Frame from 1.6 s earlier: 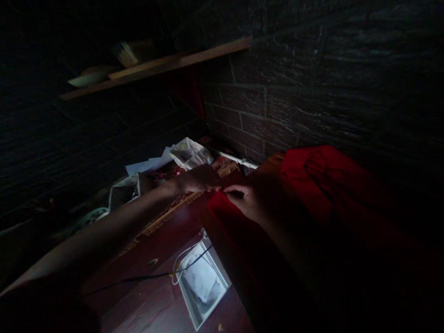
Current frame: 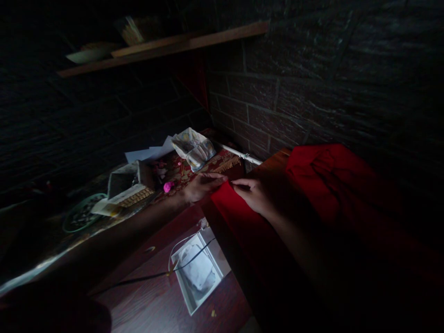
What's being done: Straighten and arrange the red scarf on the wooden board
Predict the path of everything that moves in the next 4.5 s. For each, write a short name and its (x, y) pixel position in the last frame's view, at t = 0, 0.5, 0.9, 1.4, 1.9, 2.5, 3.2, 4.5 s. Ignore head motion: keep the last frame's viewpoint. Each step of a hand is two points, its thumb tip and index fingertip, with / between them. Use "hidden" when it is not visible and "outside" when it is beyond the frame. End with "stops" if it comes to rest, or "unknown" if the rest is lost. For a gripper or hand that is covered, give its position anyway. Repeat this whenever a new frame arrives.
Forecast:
long folded red scarf: (253, 236) (254, 234) (254, 234) (254, 231) (260, 236) (256, 242) (272, 262) (307, 283)
left hand: (231, 180)/(230, 181) (229, 177)/(231, 179) (227, 184)/(231, 185) (229, 175)/(234, 176) (230, 163)/(232, 166) (227, 184)/(227, 179) (243, 162)/(242, 167) (243, 168)/(230, 169)
right hand: (232, 186)/(228, 184) (235, 183)/(233, 182) (233, 182)/(231, 180) (235, 173)/(233, 170) (239, 179)/(237, 166) (245, 230)/(242, 220) (241, 170)/(237, 161) (298, 143)/(283, 133)

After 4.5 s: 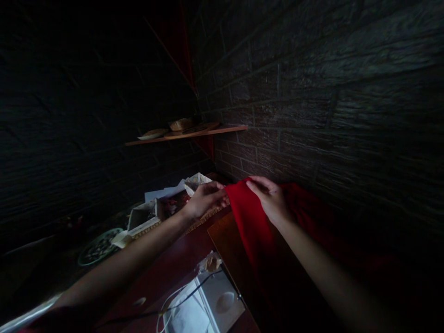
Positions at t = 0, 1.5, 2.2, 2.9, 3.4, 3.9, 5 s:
left hand: (232, 190)/(228, 192) (242, 186)/(242, 185) (251, 197)/(245, 192) (240, 184)/(245, 183) (235, 185)/(240, 184) (236, 189)/(234, 188) (225, 188)/(222, 192)
right hand: (248, 182)/(248, 179) (253, 191)/(257, 194) (254, 181)/(252, 188) unknown

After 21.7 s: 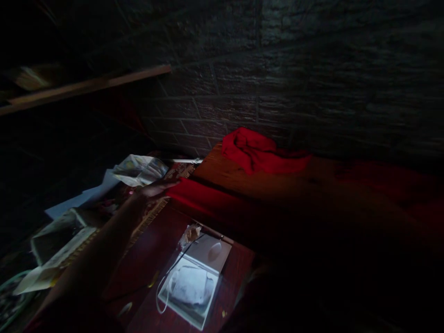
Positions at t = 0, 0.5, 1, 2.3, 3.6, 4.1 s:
long folded red scarf: (243, 215) (280, 227) (253, 197) (373, 164) (346, 221) (342, 250)
left hand: (181, 182)/(182, 191) (169, 170)/(172, 170) (257, 98)/(248, 90) (324, 201)/(316, 188) (265, 191)/(264, 179) (259, 175)/(258, 178)

